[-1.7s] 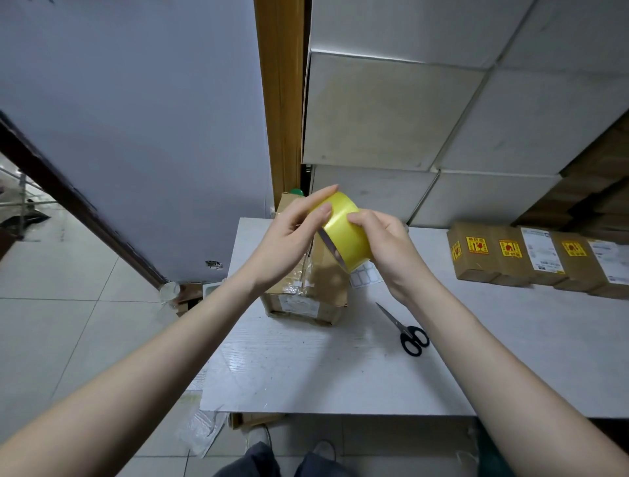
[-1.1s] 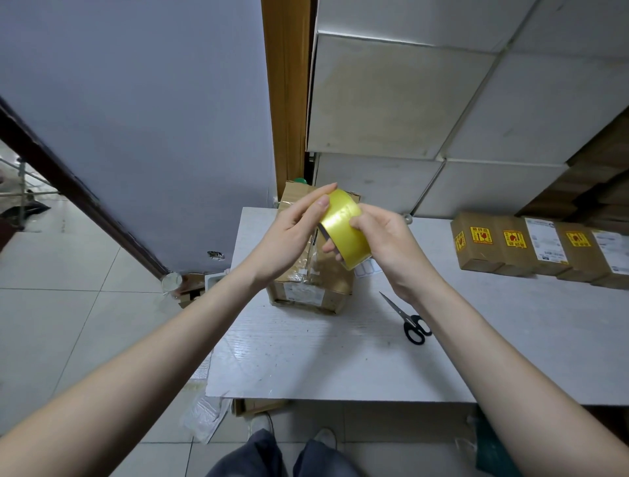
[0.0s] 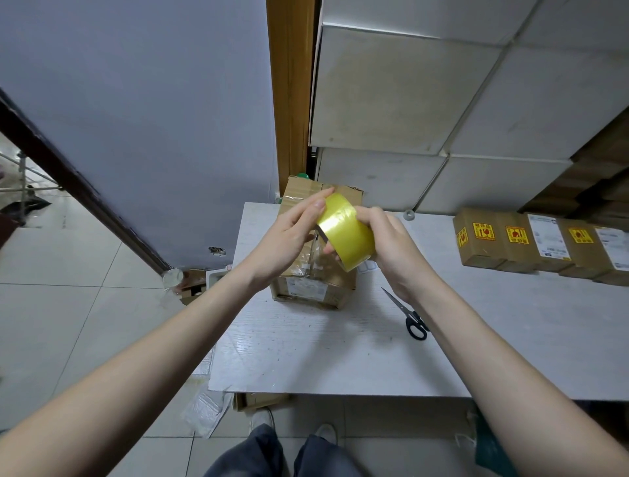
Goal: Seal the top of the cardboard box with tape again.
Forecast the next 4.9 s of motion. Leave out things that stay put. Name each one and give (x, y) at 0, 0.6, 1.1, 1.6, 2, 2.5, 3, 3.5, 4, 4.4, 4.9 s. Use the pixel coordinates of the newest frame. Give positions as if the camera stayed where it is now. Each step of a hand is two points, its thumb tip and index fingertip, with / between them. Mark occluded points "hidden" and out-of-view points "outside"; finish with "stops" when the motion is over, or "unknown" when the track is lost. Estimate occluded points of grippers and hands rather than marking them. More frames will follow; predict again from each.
yellow tape roll: (346, 231) (340, 234) (341, 231) (339, 237) (343, 235) (337, 234) (339, 231) (334, 236) (368, 250) (345, 279) (370, 298)
left hand: (319, 200)/(336, 188) (311, 208)/(322, 196) (327, 214)/(332, 202) (327, 205)/(329, 212) (321, 205)/(328, 205) (311, 199)/(319, 194) (320, 205)/(325, 195) (314, 198)/(318, 210) (305, 195)/(312, 205) (286, 216)/(289, 225) (260, 245)/(267, 254)
right hand: (354, 214)/(326, 227) (338, 241)/(332, 221) (330, 228)/(325, 218) (331, 234)/(326, 225) (332, 229)/(327, 220) (317, 231)/(350, 244) (322, 228)/(349, 244) (323, 253)/(330, 248) (345, 233)/(358, 244) (335, 286)/(350, 297) (345, 284)/(372, 303)

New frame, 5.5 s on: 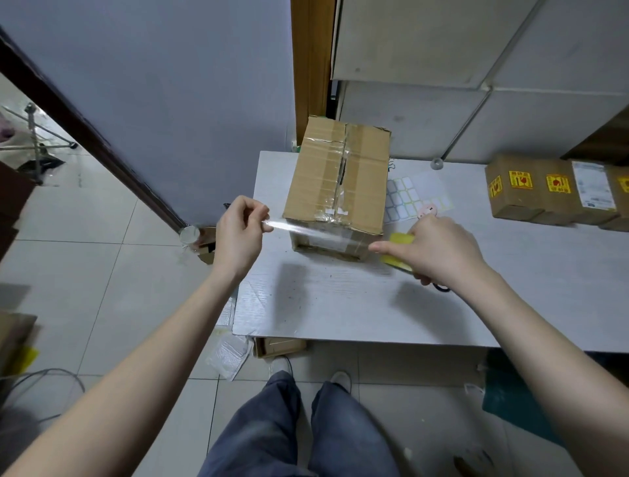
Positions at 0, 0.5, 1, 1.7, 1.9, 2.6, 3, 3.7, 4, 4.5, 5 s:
yellow tape roll: (405, 254) (402, 242) (400, 249) (413, 246) (410, 243) (420, 250) (421, 249) (410, 241) stops
large taped cardboard box: (338, 185) (338, 185) (338, 185) (338, 185) (338, 185) (336, 181) (339, 178) (339, 178) (339, 178) (342, 177) (346, 175)
left hand: (258, 206)/(263, 216) (280, 203)/(267, 204) (282, 210)/(260, 205) (276, 207)/(256, 203) (277, 210)/(256, 204) (299, 203)/(268, 209) (293, 197)/(255, 166) (344, 232)/(350, 209) (285, 221)/(290, 208) (286, 195)/(291, 216) (297, 202)/(297, 182)
right hand: (369, 239)/(417, 260) (378, 229)/(394, 232) (370, 234)/(416, 254) (382, 235)/(426, 240) (380, 232)/(424, 236) (380, 215)/(426, 230) (378, 218)/(425, 226) (368, 218)/(413, 226) stops

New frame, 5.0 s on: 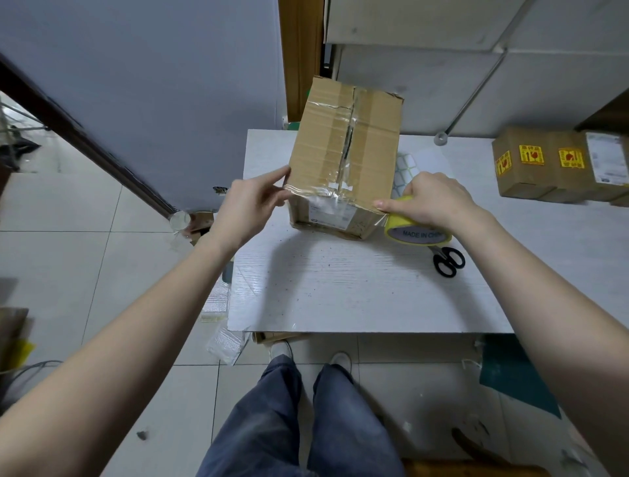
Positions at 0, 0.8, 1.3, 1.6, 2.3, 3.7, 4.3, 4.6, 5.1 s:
yellow tape roll: (417, 224) (417, 215) (419, 213) (418, 208) (418, 207) (416, 204) (429, 206) (424, 208) (434, 202)
large taped cardboard box: (344, 156) (348, 149) (349, 146) (352, 145) (360, 140) stops
left hand: (290, 188)/(289, 166) (288, 181)/(289, 170) (290, 185)/(290, 202) (296, 169)/(308, 191) (318, 139)/(305, 164) (364, 192)/(363, 152) (376, 188)/(366, 155) (390, 191)/(392, 158) (376, 194)/(385, 164)
right hand: (372, 201)/(421, 208) (374, 194)/(425, 198) (376, 193)/(426, 196) (374, 191)/(421, 194) (373, 186)/(417, 193) (384, 182)/(425, 198) (399, 209)/(427, 208) (395, 212)/(417, 210) (417, 224)/(442, 219)

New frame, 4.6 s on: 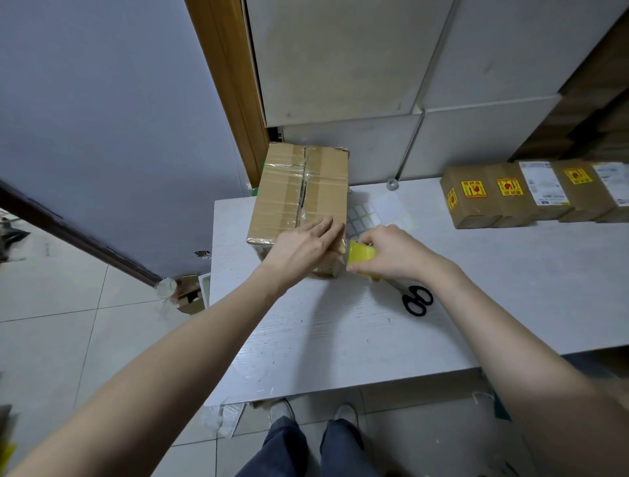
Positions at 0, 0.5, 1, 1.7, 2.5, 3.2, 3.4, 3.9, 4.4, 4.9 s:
yellow tape roll: (370, 260) (377, 254) (376, 252) (397, 251) (366, 287) (369, 277) (380, 261) (383, 233) (394, 270) (382, 262)
large taped cardboard box: (300, 207) (301, 205) (299, 209) (295, 214) (282, 225) (273, 231) (277, 236) (279, 238) (282, 251) (284, 252)
left hand: (338, 247)/(337, 216) (328, 251)/(333, 222) (344, 242)/(339, 220) (336, 239)/(338, 215) (312, 253)/(308, 215) (283, 265)/(286, 219) (310, 248)/(293, 201) (314, 262)/(301, 211) (293, 288)/(304, 235) (318, 292)/(302, 234)
right hand: (344, 267)/(365, 262) (366, 275)/(386, 269) (363, 271)/(377, 265) (368, 245)/(396, 243) (353, 296)/(364, 297) (359, 288)/(388, 282) (367, 270)/(390, 269) (363, 254)/(393, 250) (366, 275)/(409, 268) (356, 267)/(382, 263)

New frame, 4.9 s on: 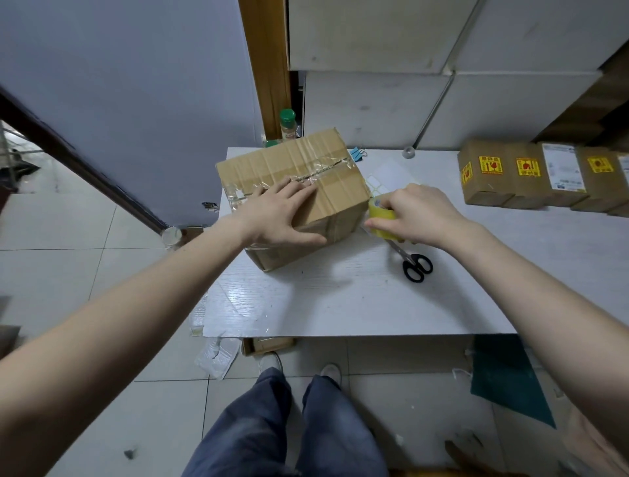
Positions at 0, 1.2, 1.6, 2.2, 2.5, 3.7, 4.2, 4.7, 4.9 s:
yellow tape roll: (389, 217) (410, 190) (402, 186) (397, 163) (387, 163) (377, 194) (378, 199) stops
large taped cardboard box: (294, 197) (295, 197) (293, 193) (290, 187) (289, 186) (289, 182) stops
left hand: (323, 237)/(313, 182) (326, 231)/(313, 189) (312, 235)/(272, 169) (312, 224)/(260, 169) (315, 223)/(260, 169) (269, 200)/(263, 163) (247, 212)/(253, 195) (237, 215)/(257, 193) (258, 209)/(263, 188)
right hand: (363, 218)/(389, 218) (386, 205)/(419, 208) (379, 194)/(414, 197) (374, 170)/(407, 169) (364, 169)/(394, 167) (350, 189)/(351, 183) (347, 189)/(345, 173) stops

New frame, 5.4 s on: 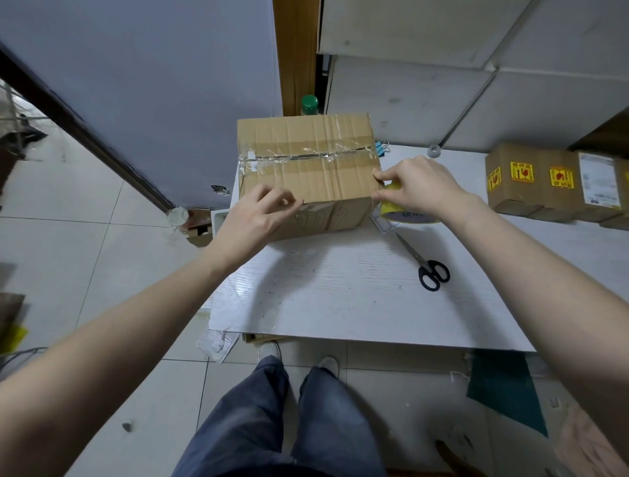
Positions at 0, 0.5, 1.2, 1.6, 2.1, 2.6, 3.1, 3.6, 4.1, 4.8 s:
yellow tape roll: (406, 204) (405, 203) (406, 204) (410, 206) (416, 198) (452, 186) (439, 186) (432, 191) (438, 194) (443, 190)
left hand: (275, 208)/(297, 196) (291, 204)/(307, 193) (325, 202)/(337, 190) (319, 200)/(337, 183) (363, 199)/(366, 166) (364, 198)/(363, 161) (358, 195)/(375, 175) (379, 195)/(385, 173) (364, 204)/(378, 183) (361, 211)/(374, 178)
right hand: (370, 191)/(370, 172) (370, 191)/(372, 175) (370, 191)/(370, 173) (395, 206)/(407, 204) (401, 199)/(435, 202) (416, 189)/(459, 186) (408, 184)/(446, 183) (402, 187)/(439, 193) (411, 188)/(447, 195) (417, 183)/(453, 189)

